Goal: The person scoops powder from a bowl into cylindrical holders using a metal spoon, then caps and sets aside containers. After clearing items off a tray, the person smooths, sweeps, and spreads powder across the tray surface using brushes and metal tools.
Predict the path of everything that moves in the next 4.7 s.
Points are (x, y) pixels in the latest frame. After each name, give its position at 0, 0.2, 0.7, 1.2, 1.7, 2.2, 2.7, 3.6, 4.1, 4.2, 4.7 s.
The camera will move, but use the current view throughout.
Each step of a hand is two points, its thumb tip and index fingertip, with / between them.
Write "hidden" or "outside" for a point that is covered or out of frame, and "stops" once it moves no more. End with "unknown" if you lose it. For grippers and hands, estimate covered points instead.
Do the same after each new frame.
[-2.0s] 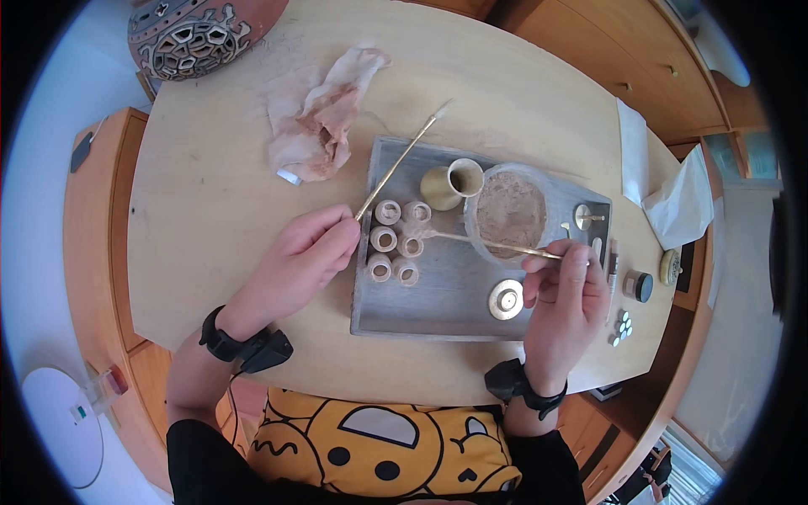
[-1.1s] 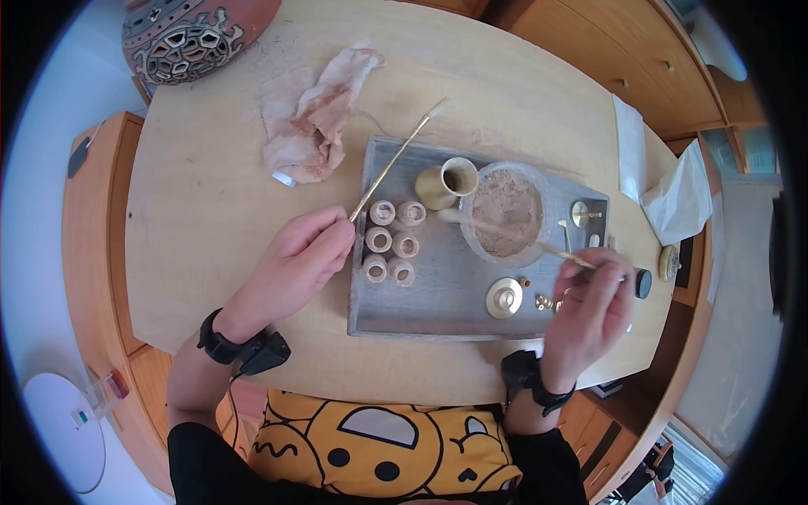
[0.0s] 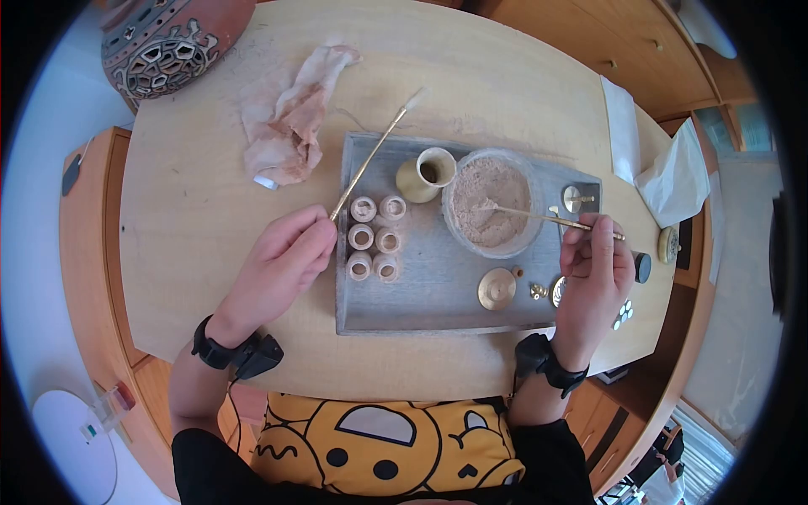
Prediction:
long brass spoon: (549, 218) (542, 223) (462, 249) (552, 219) (541, 224) (538, 218) (469, 247) (452, 252) (563, 223) (574, 219) (555, 221)
right hand: (609, 219)/(580, 219) (604, 224)/(575, 223) (539, 247)/(508, 247) (608, 247)/(582, 234) (600, 222)/(571, 223) (603, 223)/(576, 221) (552, 244)/(519, 246) (528, 262)/(497, 255) (632, 249)/(600, 237) (631, 236)/(602, 229) (616, 225)/(585, 223)

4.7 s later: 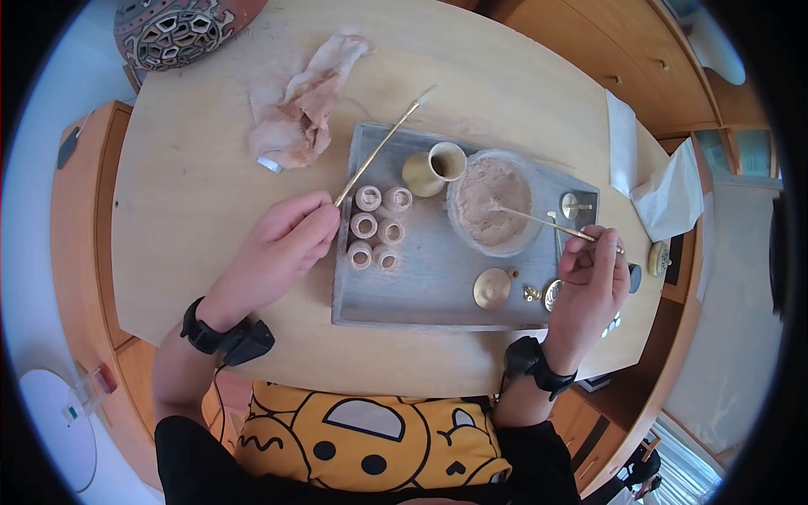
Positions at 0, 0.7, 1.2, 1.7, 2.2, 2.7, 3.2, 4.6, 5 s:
long brass spoon: (555, 226) (459, 245) (571, 226) (545, 227) (477, 240) (459, 247) (548, 225) (461, 240) (468, 251)
right hand: (614, 234)/(584, 230) (530, 257)/(501, 251) (622, 249)/(599, 239) (603, 232)/(576, 231) (555, 245)/(523, 243) (535, 265)/(511, 256) (603, 233)/(579, 231) (533, 252)/(507, 247) (545, 274)/(522, 263)

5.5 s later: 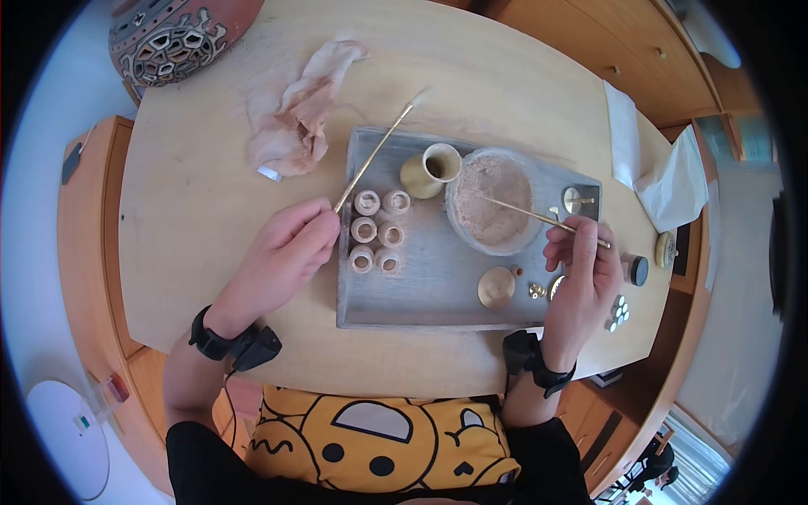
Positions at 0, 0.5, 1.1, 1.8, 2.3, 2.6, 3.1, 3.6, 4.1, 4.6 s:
long brass spoon: (535, 216) (545, 224) (458, 243) (568, 222) (548, 223) (500, 242) (484, 247) (542, 226) (516, 242) (479, 262)
right hand: (593, 224)/(569, 220) (606, 231)/(579, 228) (531, 254)/(507, 248) (621, 244)/(598, 236) (611, 227)/(584, 226) (576, 235)/(546, 238) (565, 254)/(538, 251) (598, 227)/(574, 229) (591, 235)/(564, 238) (553, 250)/(526, 254)

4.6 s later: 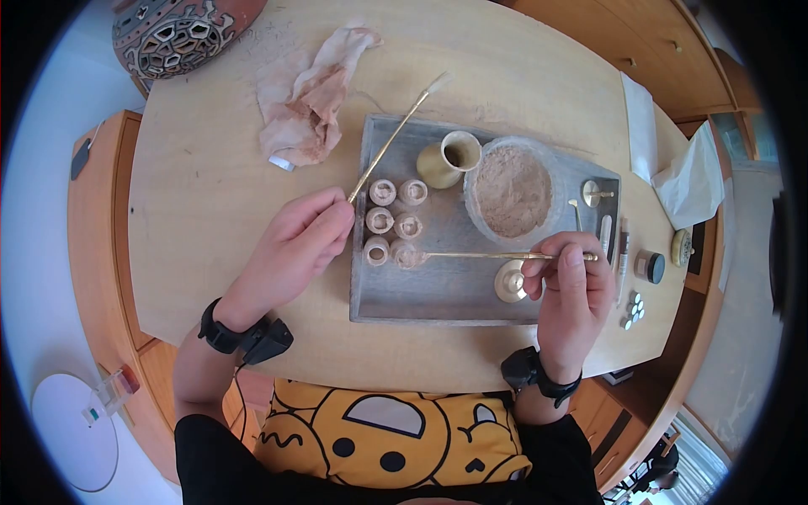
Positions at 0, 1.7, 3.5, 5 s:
right hand: (574, 245)/(546, 248) (578, 245)/(547, 250) (591, 251)/(555, 251) (581, 251)/(549, 256)

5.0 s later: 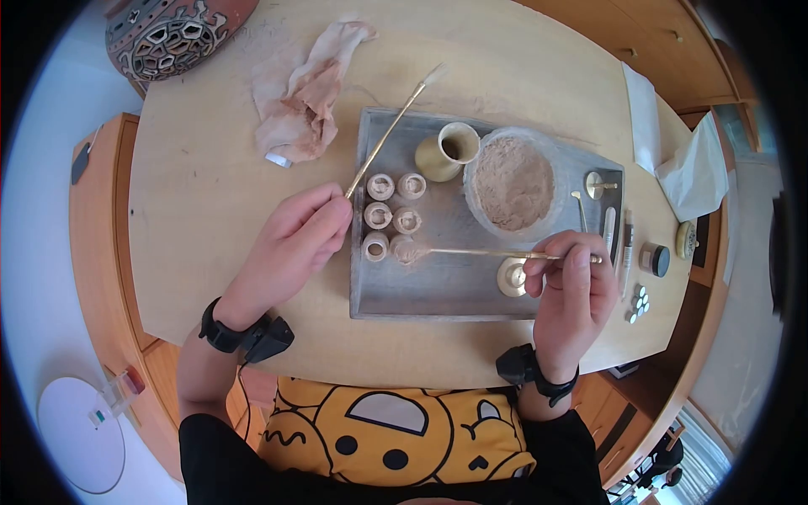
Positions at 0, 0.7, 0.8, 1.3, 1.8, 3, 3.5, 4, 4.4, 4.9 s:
long brass spoon: (499, 254) (565, 217) (563, 213) (522, 240) (499, 257) (509, 245) (503, 260) (568, 222) (566, 221) (506, 249)
right hand: (585, 244)/(552, 248) (618, 219)/(596, 221) (621, 216)/(597, 217) (605, 232)/(575, 235) (583, 251)/(551, 254) (591, 233)/(561, 238) (583, 261)/(551, 260) (631, 230)/(605, 228) (633, 228)/(604, 227) (590, 246)/(557, 248)

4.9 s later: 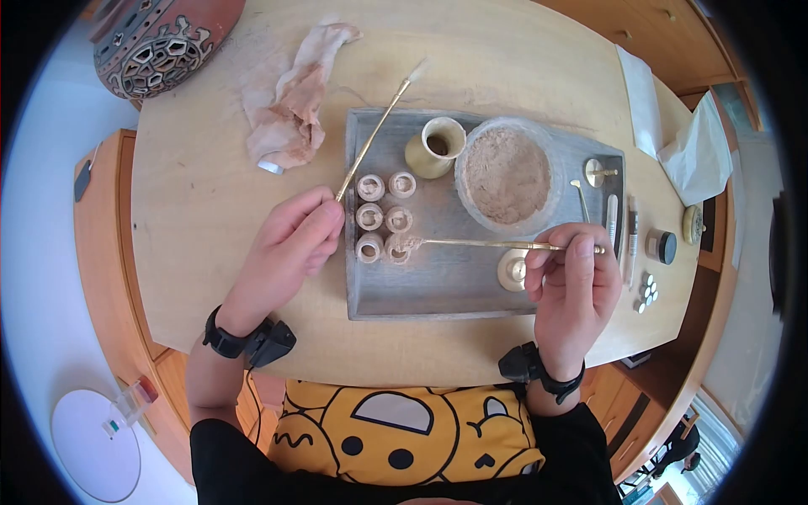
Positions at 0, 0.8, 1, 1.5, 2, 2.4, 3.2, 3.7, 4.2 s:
long brass spoon: (500, 244) (582, 195) (558, 206) (530, 224) (496, 249) (534, 240) (516, 245) (500, 250) (504, 246)
right hand: (588, 236)/(553, 240) (639, 219)/(612, 212) (622, 216)/(594, 214) (615, 225)/(581, 225) (582, 238)/(549, 240) (604, 229)/(576, 234) (588, 227)/(559, 236) (586, 244)/(554, 247) (547, 240)/(530, 241)

